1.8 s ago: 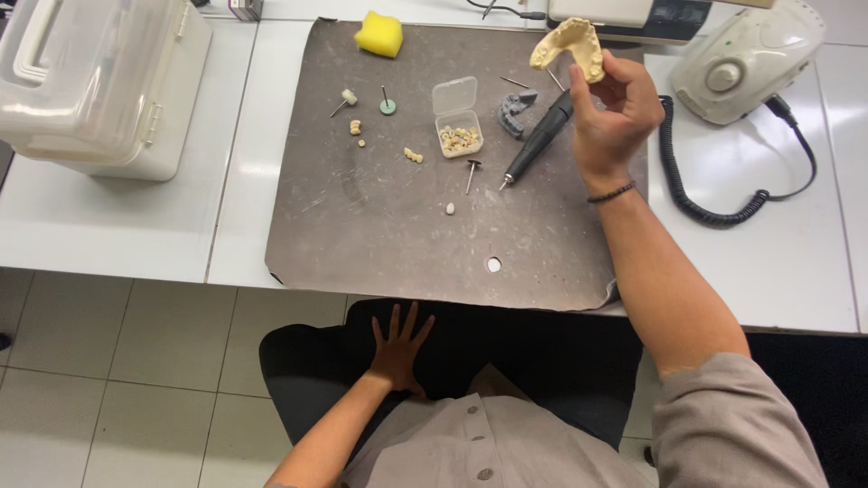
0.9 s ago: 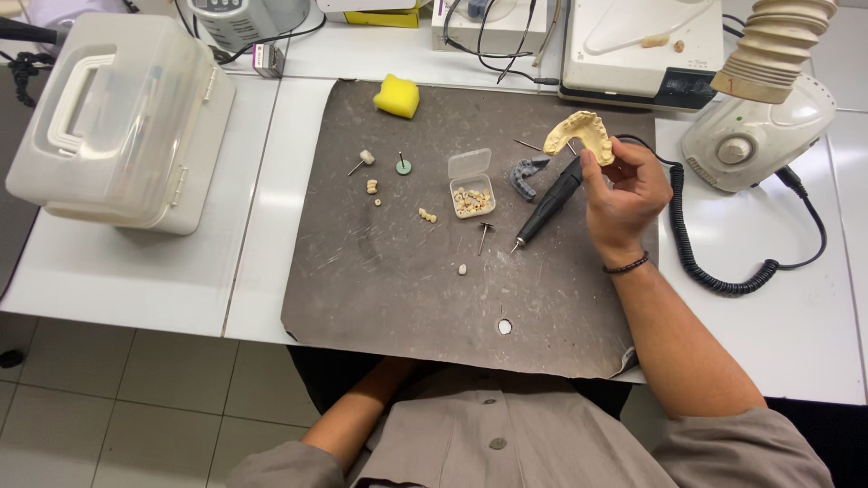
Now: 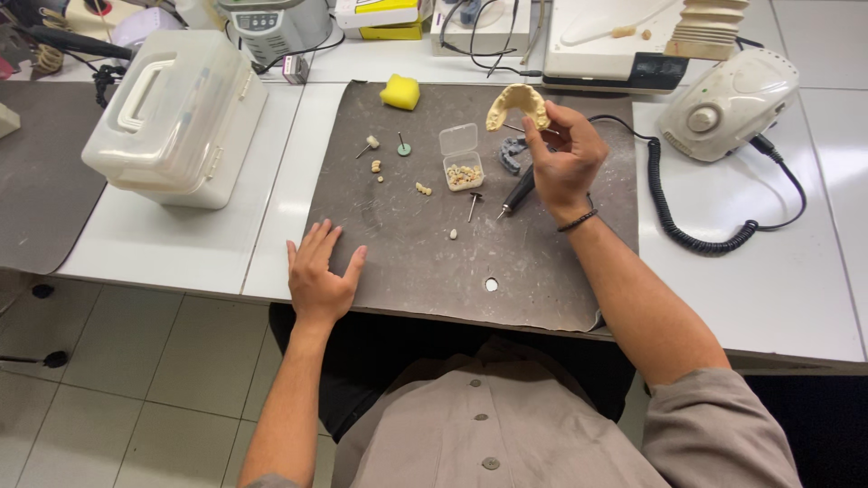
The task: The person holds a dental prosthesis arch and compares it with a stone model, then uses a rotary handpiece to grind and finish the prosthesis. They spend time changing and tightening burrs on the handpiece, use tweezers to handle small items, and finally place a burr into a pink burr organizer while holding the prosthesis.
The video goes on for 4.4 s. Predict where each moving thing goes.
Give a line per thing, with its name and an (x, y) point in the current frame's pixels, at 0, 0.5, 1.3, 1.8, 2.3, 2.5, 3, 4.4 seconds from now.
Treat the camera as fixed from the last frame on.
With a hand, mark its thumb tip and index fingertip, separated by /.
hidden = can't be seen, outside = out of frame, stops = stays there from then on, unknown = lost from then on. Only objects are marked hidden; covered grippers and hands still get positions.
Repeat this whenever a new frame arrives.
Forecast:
yellow dental arch model: (518, 100) (511, 109) (476, 113) (479, 110) (467, 176) (482, 205) (487, 217) (487, 217)
black rotary handpiece with coiled cord: (523, 187) (523, 187) (523, 187) (523, 187) (523, 187) (523, 187) (538, 176) (551, 285)
left hand: (363, 253)/(340, 232) (364, 256)/(338, 230) (366, 263)/(341, 237) (365, 264)/(340, 237) (365, 264)/(340, 239) (367, 264)/(341, 238) (368, 261)/(345, 234) (509, 257)/(527, 240)
right hand: (525, 117)/(543, 100) (518, 121)/(532, 105) (515, 159)/(531, 139) (511, 167)/(532, 151) (505, 225)/(505, 210) (522, 255)/(526, 237) (571, 178)/(558, 160) (547, 330)/(567, 335)

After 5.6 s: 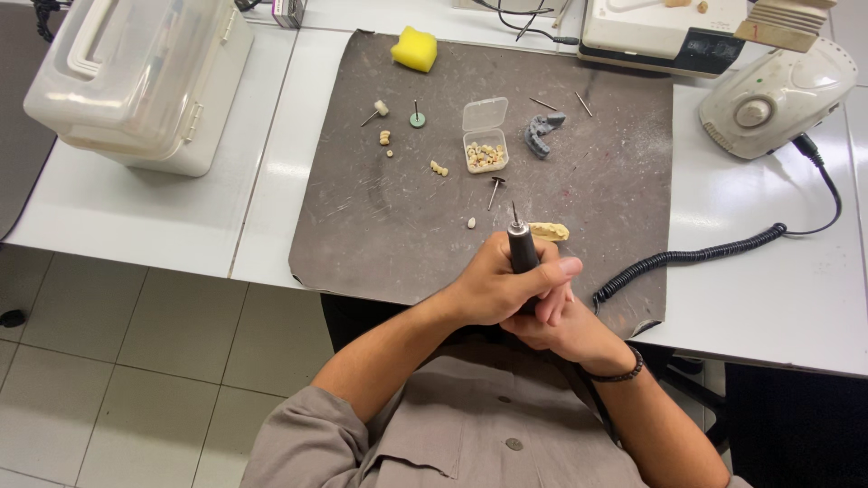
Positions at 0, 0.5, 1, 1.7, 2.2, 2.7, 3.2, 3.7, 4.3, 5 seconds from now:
black rotary handpiece with coiled cord: (526, 271) (518, 256) (490, 268) (457, 302) (446, 302) (446, 310) (470, 314) (493, 330) (484, 416) (492, 362)
left hand: (571, 264)/(540, 297) (554, 236)/(537, 276) (521, 244)/(507, 282) (493, 293)/(466, 321) (481, 294)/(454, 326) (482, 306)/(450, 333) (500, 294)/(471, 321) (519, 322)/(503, 345) (508, 439)/(490, 433) (525, 368)/(501, 385)
right hand: (509, 323)/(519, 315) (503, 292)/(504, 277) (482, 300)/(487, 288) (445, 344)/(453, 327) (440, 357)/(450, 343) (442, 373)/(470, 362) (508, 287)/(496, 267) (495, 279)/(495, 278) (548, 446)/(572, 442) (542, 357)/(533, 328)

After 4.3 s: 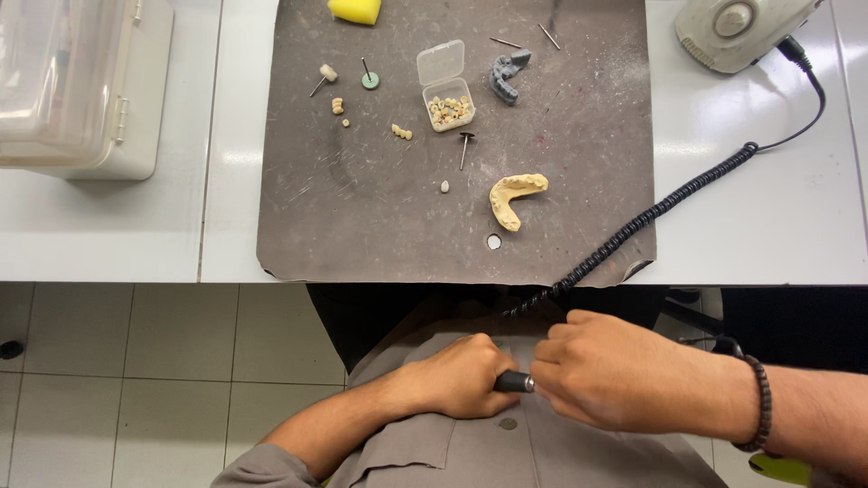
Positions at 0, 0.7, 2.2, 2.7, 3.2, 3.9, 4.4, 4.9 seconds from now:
black rotary handpiece with coiled cord: (481, 380) (482, 325) (471, 285) (470, 289) (468, 287) (466, 279) (462, 279) (457, 295)
left hand: (511, 396)/(493, 393) (519, 326)/(497, 345) (503, 266)/(487, 302) (506, 278)/(481, 312) (502, 274)/(478, 307) (496, 259)/(481, 295) (491, 256)/(476, 296) (486, 272)/(455, 304)
right hand: (548, 400)/(572, 392) (531, 314)/(520, 285) (463, 335)/(473, 325) (466, 352)/(488, 333) (466, 354)/(488, 340) (456, 317)/(464, 292) (455, 323)/(465, 315) (482, 332)/(468, 323)

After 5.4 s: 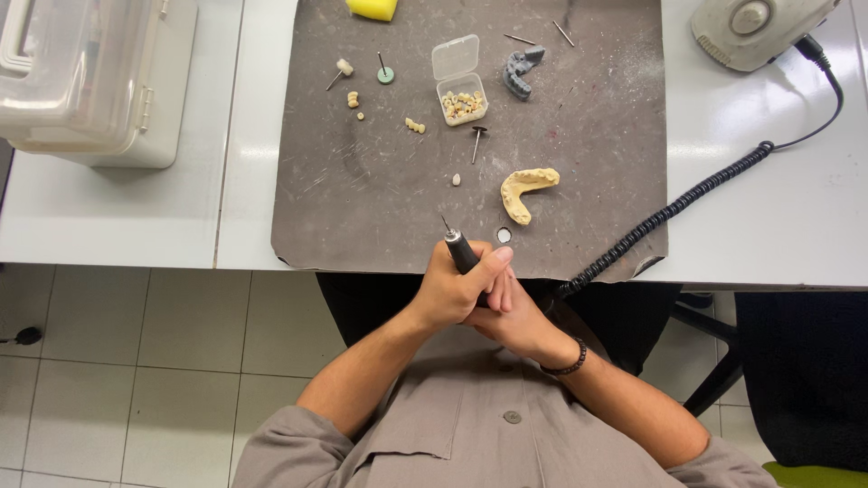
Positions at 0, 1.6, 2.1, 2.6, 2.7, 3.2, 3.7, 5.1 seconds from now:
black rotary handpiece with coiled cord: (475, 272) (447, 269) (461, 256) (453, 260) (447, 238) (455, 246) (455, 241) (455, 238)
left hand: (505, 253)/(493, 290) (465, 231)/(452, 269) (486, 223)/(469, 260) (477, 228)/(460, 267) (475, 225)/(460, 265) (476, 219)/(470, 249) (478, 213)/(471, 248) (482, 215)/(472, 247)
right hand: (467, 316)/(468, 292) (491, 333)/(492, 314) unknown

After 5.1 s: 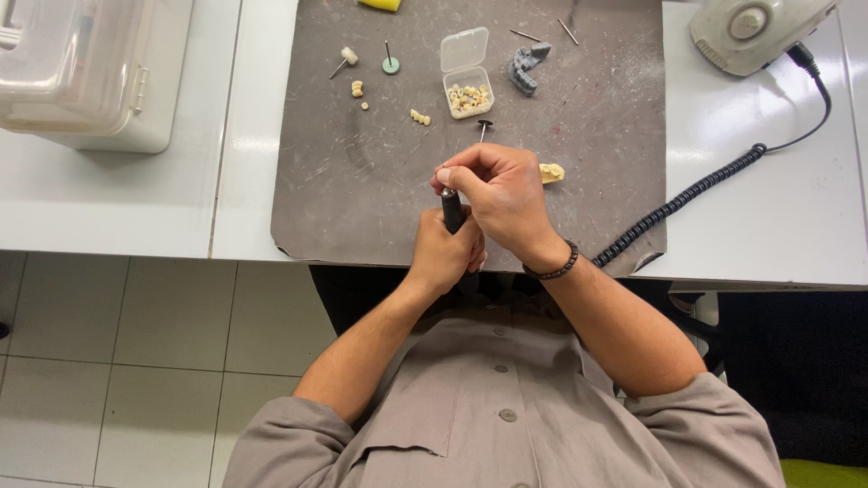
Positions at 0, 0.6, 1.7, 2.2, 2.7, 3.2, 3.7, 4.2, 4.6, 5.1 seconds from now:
black rotary handpiece with coiled cord: (457, 232) (443, 211) (495, 296) (448, 241) (455, 248) (451, 264) (473, 352) (480, 374) (464, 376) (490, 331)
left hand: (484, 210)/(473, 241) (467, 177)/(449, 216) (526, 279)/(508, 310) (470, 204)/(457, 245) (485, 223)/(465, 260) (478, 233)/(458, 273) (495, 360)/(488, 360) (493, 389)/(477, 386) (491, 394)/(474, 393) (520, 334)/(495, 349)
right hand: (448, 170)/(443, 174) (462, 275)/(466, 260) (498, 234)/(494, 235) (456, 297)/(468, 281) (461, 307)/(473, 305) (481, 306)/(467, 284) (544, 356)/(529, 340) (553, 400)/(568, 394) (572, 402)/(587, 396) (522, 304)/(514, 293)

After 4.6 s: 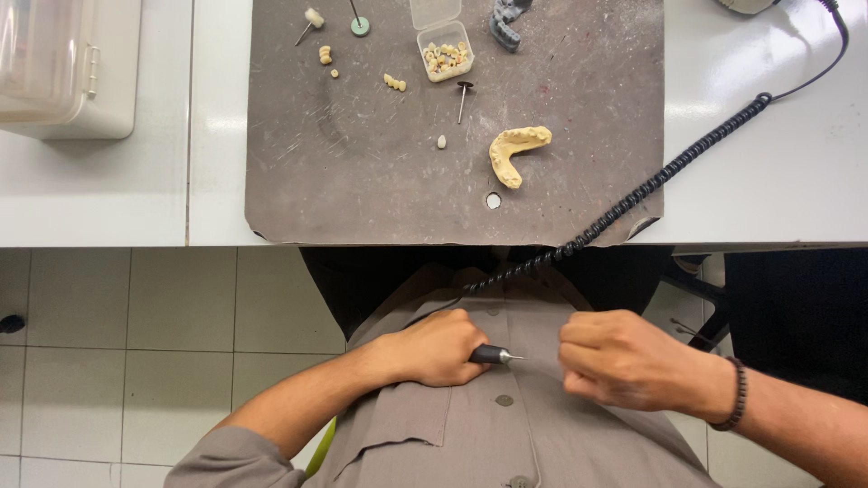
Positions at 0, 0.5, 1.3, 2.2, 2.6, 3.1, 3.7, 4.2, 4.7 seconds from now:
black rotary handpiece with coiled cord: (458, 351) (481, 306) (499, 300) (480, 267) (483, 281) (491, 280) (487, 279) (475, 284) (474, 289)
left hand: (486, 368)/(469, 367) (512, 307)/(487, 323) (534, 289)/(525, 303) (508, 244)/(500, 276) (518, 262)/(532, 282) (467, 230)/(477, 211) (456, 218)/(470, 213) (509, 264)/(498, 299) (509, 273)/(486, 303)
right hand: (566, 374)/(582, 368) (512, 277)/(504, 266) (526, 260)/(522, 263) (481, 300)/(480, 292) (498, 294)/(477, 311) (504, 284)/(482, 308) (495, 286)/(481, 309) (472, 321)/(481, 302) (468, 338)/(486, 338)

